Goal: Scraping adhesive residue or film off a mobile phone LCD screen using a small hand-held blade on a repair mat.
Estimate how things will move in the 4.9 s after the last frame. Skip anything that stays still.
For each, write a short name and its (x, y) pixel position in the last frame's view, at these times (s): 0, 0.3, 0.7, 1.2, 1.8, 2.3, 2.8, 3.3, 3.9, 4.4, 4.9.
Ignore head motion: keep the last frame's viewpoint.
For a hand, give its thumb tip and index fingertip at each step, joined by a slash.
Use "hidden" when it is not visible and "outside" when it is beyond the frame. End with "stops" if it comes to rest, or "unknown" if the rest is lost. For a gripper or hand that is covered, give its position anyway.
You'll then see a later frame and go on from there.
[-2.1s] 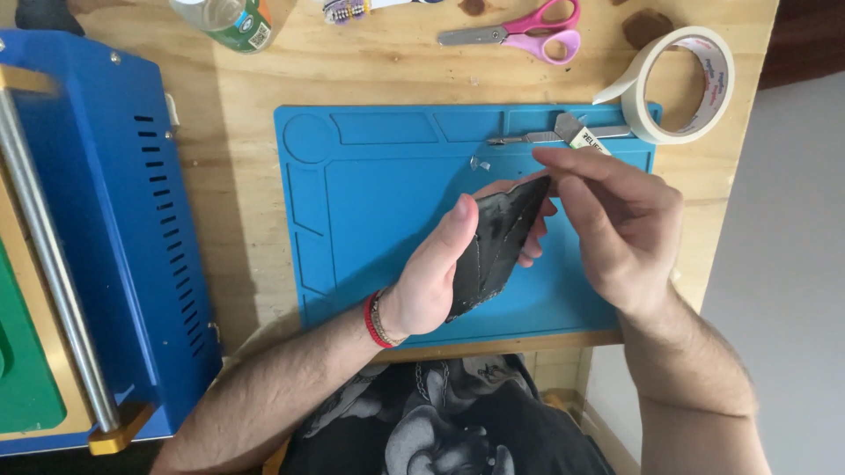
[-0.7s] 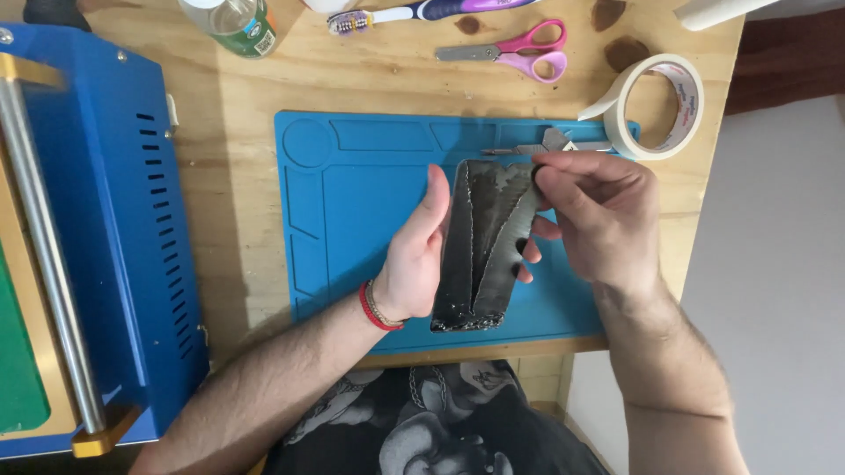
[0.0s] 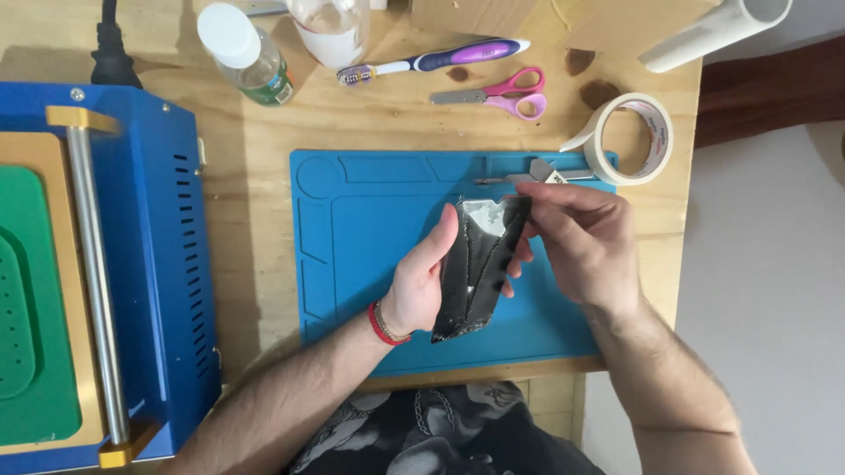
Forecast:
left hand: (450, 205)/(532, 244) (447, 200)/(527, 250) (445, 202)/(527, 239) (449, 200)/(529, 249) (446, 208)/(531, 248) (446, 208)/(537, 244) (447, 205)/(535, 252) (449, 201)/(534, 254) (435, 197)/(543, 229) (518, 255)/(537, 242) (512, 250)/(527, 250)
right hand: (528, 211)/(521, 194) (529, 213)/(520, 192) (526, 212)/(516, 190) (523, 224)/(519, 193) (524, 230)/(519, 202) (527, 245)/(519, 206) (529, 246)/(522, 204) (534, 230)/(520, 202) (530, 225)/(530, 197) (524, 216)/(527, 194) (522, 236)/(523, 194)

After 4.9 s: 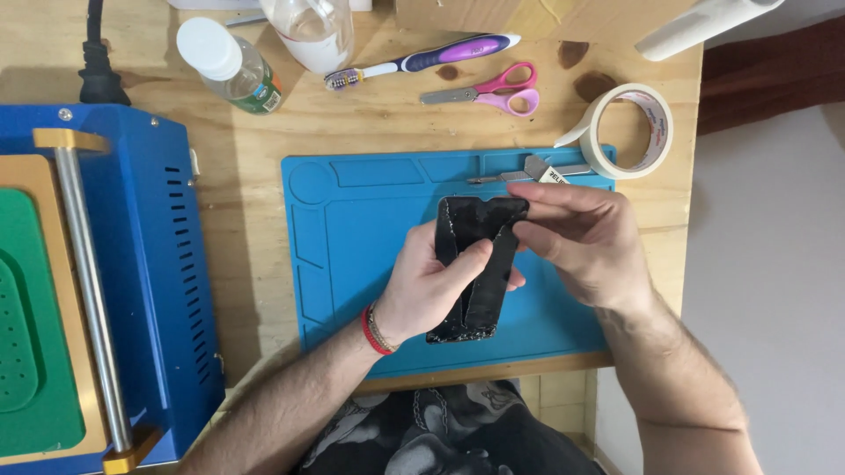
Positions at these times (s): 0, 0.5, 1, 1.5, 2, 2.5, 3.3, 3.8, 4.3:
left hand: (503, 254)/(519, 254) (511, 253)/(528, 253) (503, 247)/(520, 243) (501, 254)/(520, 249) (488, 236)/(510, 233) (492, 245)/(506, 267) (496, 238)/(510, 255) (486, 236)/(504, 258) (480, 231)/(496, 234)
right hand: (517, 238)/(517, 194) (523, 228)/(517, 199) (522, 223)/(512, 187) (528, 233)/(513, 190) (535, 189)/(528, 203) (537, 182)/(530, 206) (584, 163)/(556, 192) (575, 167)/(560, 191) (505, 200)/(506, 201)

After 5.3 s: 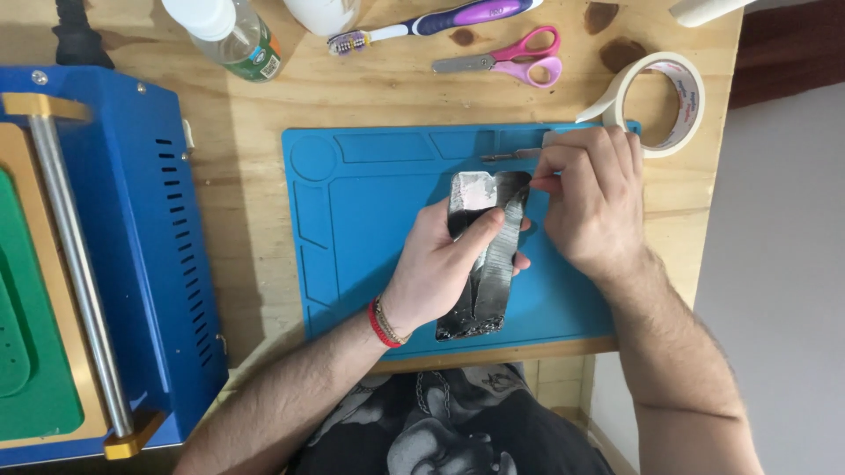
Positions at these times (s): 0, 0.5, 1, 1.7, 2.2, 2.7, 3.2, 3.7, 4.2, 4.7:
left hand: (507, 212)/(521, 245) (512, 218)/(521, 246) (513, 224)/(535, 219) (500, 211)/(516, 212) (508, 215)/(518, 252) (505, 212)/(521, 245) (497, 204)/(509, 209) (499, 205)/(515, 201) (498, 206)/(515, 204) (507, 213)/(525, 214)
right hand: (557, 145)/(543, 173) (551, 147)/(552, 172) (598, 131)/(679, 125) (525, 182)/(533, 176) (542, 166)/(528, 188) (622, 131)/(604, 149) (597, 178)/(584, 205) (566, 148)/(564, 151) (544, 168)/(551, 157) (535, 173)/(545, 166)

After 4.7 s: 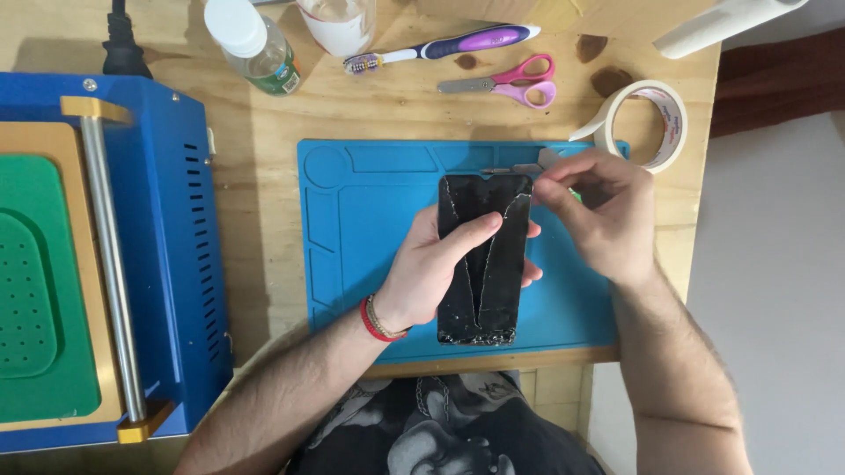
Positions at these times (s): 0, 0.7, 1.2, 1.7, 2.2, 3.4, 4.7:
cracked black phone LCD screen: (482, 260) (480, 239) (512, 247) (551, 235) (531, 216) (507, 246) (496, 250)
left hand: (505, 216)/(522, 218) (489, 182)/(497, 217) (483, 256)/(489, 216) outside (107, 370)/(83, 375) (441, 141)/(554, 133) (523, 205)/(538, 170)
right hand: (531, 184)/(540, 178) (535, 218)/(464, 262) (559, 205)/(469, 240) (606, 210)/(515, 205) (582, 178)/(493, 192) (532, 260)/(472, 265) (536, 190)/(501, 219)

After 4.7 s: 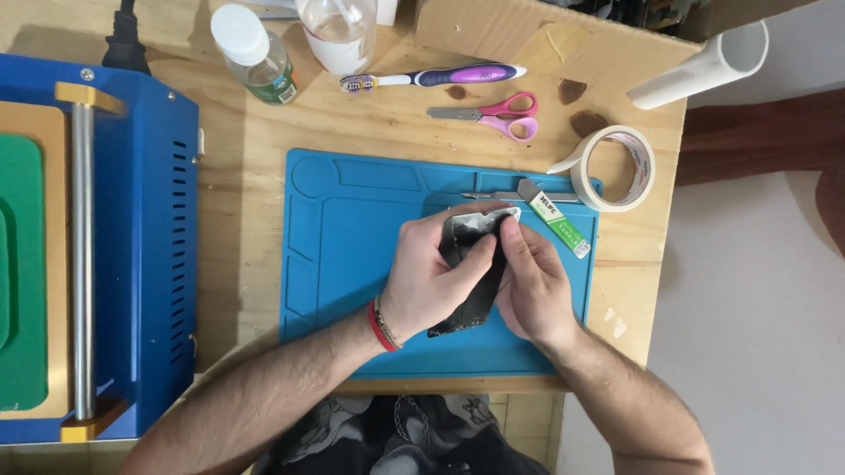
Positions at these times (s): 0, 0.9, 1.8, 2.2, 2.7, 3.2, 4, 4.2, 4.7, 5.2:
left hand: (497, 230)/(513, 198) (502, 222)/(518, 223) (495, 228)/(512, 212) (498, 226)/(513, 215) (500, 224)/(512, 220) (496, 223)/(516, 212) (492, 229)/(513, 204) stops
right hand: (512, 218)/(477, 242) (515, 218)/(476, 241) (516, 231)/(484, 246) (528, 225)/(482, 246) (515, 238)/(481, 245) (522, 226)/(487, 247) (520, 229)/(489, 244) (510, 232)/(486, 244) (517, 220)/(489, 244) (508, 230)/(488, 247)

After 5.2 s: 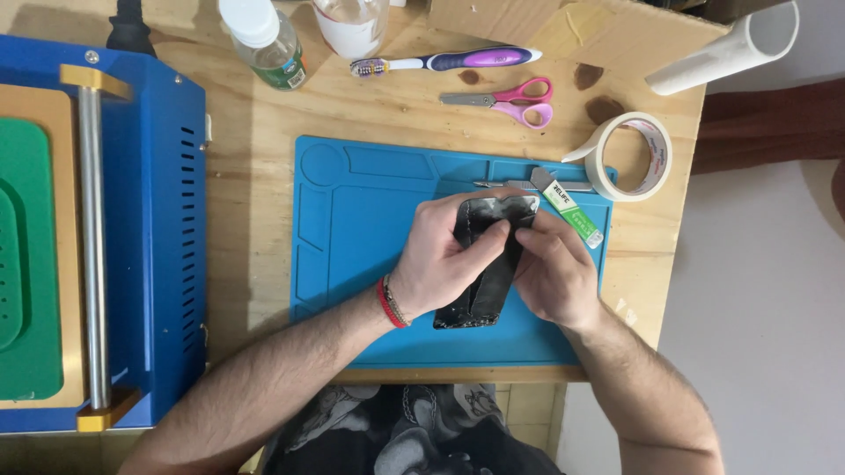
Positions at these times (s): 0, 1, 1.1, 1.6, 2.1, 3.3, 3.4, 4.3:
cracked black phone LCD screen: (483, 261) (486, 264) (486, 264) (485, 262) (476, 238) (468, 256) (473, 266) (487, 256)
left hand: (510, 216)/(529, 191) (511, 225)/(532, 197) (506, 223)/(530, 198) (511, 217)/(527, 199) (494, 189)/(499, 193) (423, 163)/(526, 173) (446, 179)/(513, 154) (519, 253)/(538, 245)
right hand: (522, 221)/(502, 237) (540, 234)/(503, 239) (535, 239)/(504, 239) (526, 256)/(502, 236) (487, 251)/(489, 212) (533, 233)/(553, 188) (525, 236)/(531, 194) (574, 199)/(574, 183)

